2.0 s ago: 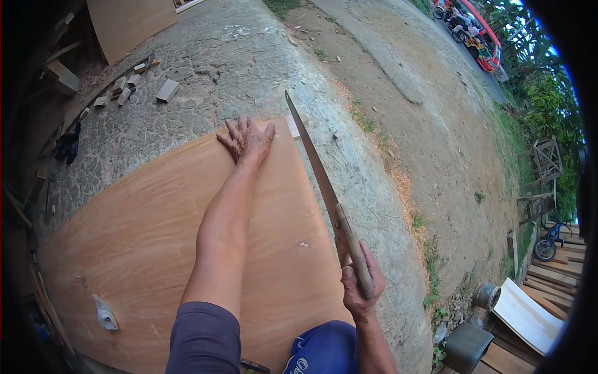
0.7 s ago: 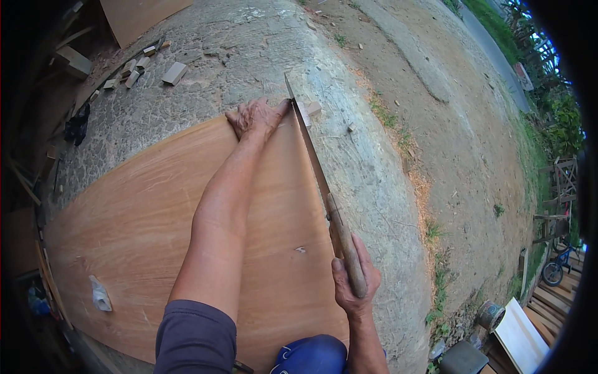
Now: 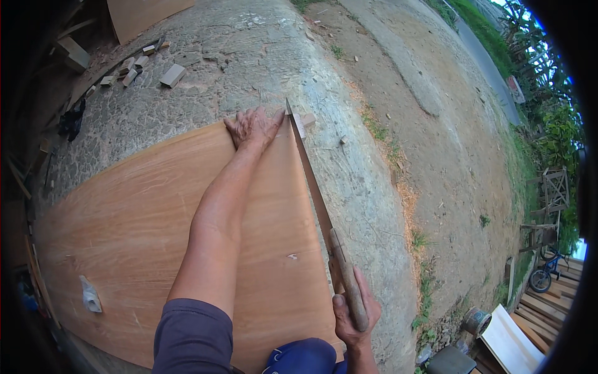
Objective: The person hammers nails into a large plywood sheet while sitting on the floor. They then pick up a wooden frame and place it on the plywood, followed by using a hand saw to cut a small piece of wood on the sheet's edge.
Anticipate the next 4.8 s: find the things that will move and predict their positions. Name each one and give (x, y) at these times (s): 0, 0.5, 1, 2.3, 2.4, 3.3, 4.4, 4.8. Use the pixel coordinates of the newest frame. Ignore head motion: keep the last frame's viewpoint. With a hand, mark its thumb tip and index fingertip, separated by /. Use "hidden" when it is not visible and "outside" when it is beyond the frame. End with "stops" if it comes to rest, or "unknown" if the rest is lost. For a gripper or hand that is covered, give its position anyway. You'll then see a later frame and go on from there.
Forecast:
hand saw with wooden handle: (326, 223) (327, 227) (319, 196) (330, 241) (328, 236) (328, 240) (313, 198) (325, 244)
right hand: (333, 294)/(353, 269) (334, 295)/(356, 268) (325, 258)/(345, 230) (330, 290)/(347, 265) (332, 288)/(348, 265) (333, 298)/(350, 274) (322, 260)/(337, 231) (335, 305)/(349, 282)

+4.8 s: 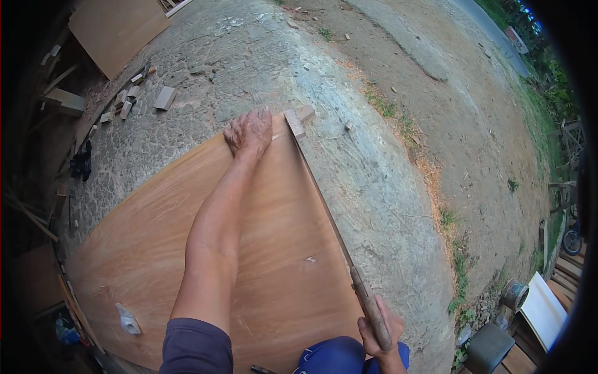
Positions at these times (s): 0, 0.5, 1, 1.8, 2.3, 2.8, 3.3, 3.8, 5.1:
hand saw with wooden handle: (340, 243) (336, 236) (333, 227) (321, 212) (327, 222) (337, 234) (343, 242) (345, 247) (308, 170)
right hand: (357, 304)/(368, 280) (352, 294)/(364, 269) (350, 291)/(360, 264) (344, 280)/(354, 250) (349, 290)/(360, 262) (354, 295)/(366, 266) (358, 308)/(371, 281) (360, 311)/(372, 285) (329, 240)/(337, 202)

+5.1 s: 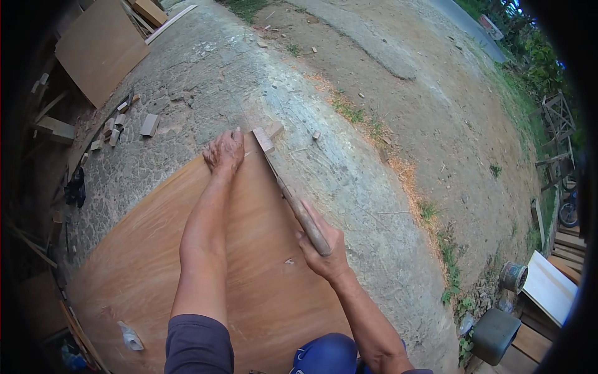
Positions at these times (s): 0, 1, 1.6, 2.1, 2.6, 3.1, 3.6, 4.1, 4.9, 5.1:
hand saw with wooden handle: (278, 180) (302, 220) (298, 210) (303, 226) (323, 219) (404, 282) (419, 325) (418, 354) (417, 373) (425, 358)
green-handled hammer: outside outside outside outside outside outside outside outside (249, 367) (246, 373)
left hand: (236, 126)/(227, 132) (239, 127)/(232, 133) (240, 128)/(232, 132) (238, 129)/(230, 133) (241, 129)/(232, 133) (265, 166)/(247, 146) (213, 338)/(194, 331) (162, 342)/(160, 341) outside outside
right hand: (306, 242)/(308, 206) (330, 285)/(336, 254) (326, 278)/(331, 246) (336, 295)/(342, 263) (348, 283)/(358, 254) (400, 349)/(408, 339) (445, 360)/(435, 362) outside/(456, 366) outside outside

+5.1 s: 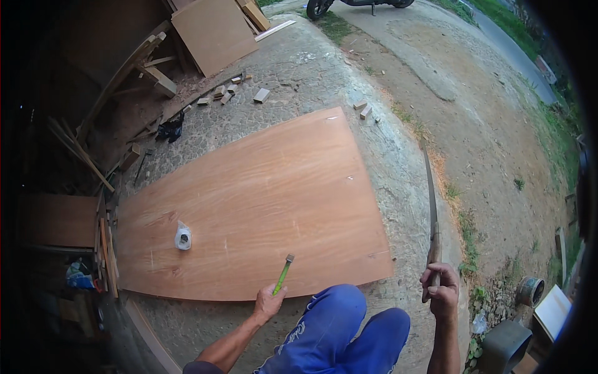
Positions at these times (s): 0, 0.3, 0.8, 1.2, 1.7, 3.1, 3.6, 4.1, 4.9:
hand saw with wooden handle: (434, 224) (406, 220) (491, 254) (451, 105) outside (146, 117) (158, 141) stops
green-handled hammer: (283, 274) (279, 297) (228, 366) (235, 339) (246, 145) (168, 134) hidden hidden hidden
small plastic bag of nails: (183, 237) (183, 237) (183, 237) (183, 237) (183, 237) (183, 237) (183, 237) (195, 251) (149, 158)
left hand: (286, 290)/(280, 297) (280, 312)/(274, 320) outside (260, 344)/(263, 351) (254, 141)/(270, 148) (169, 130)/(168, 137) (187, 157)/(185, 162) (203, 247)/(207, 256) (147, 154)/(141, 161)
right hand: (433, 289)/(428, 270) (392, 310)/(387, 294) (460, 328)/(457, 312) (478, 216)/(474, 207) (379, 24)/(372, 34) (171, 107)/(169, 111) (181, 129)/(180, 131) (185, 134)/(184, 137) (152, 157)/(147, 160)

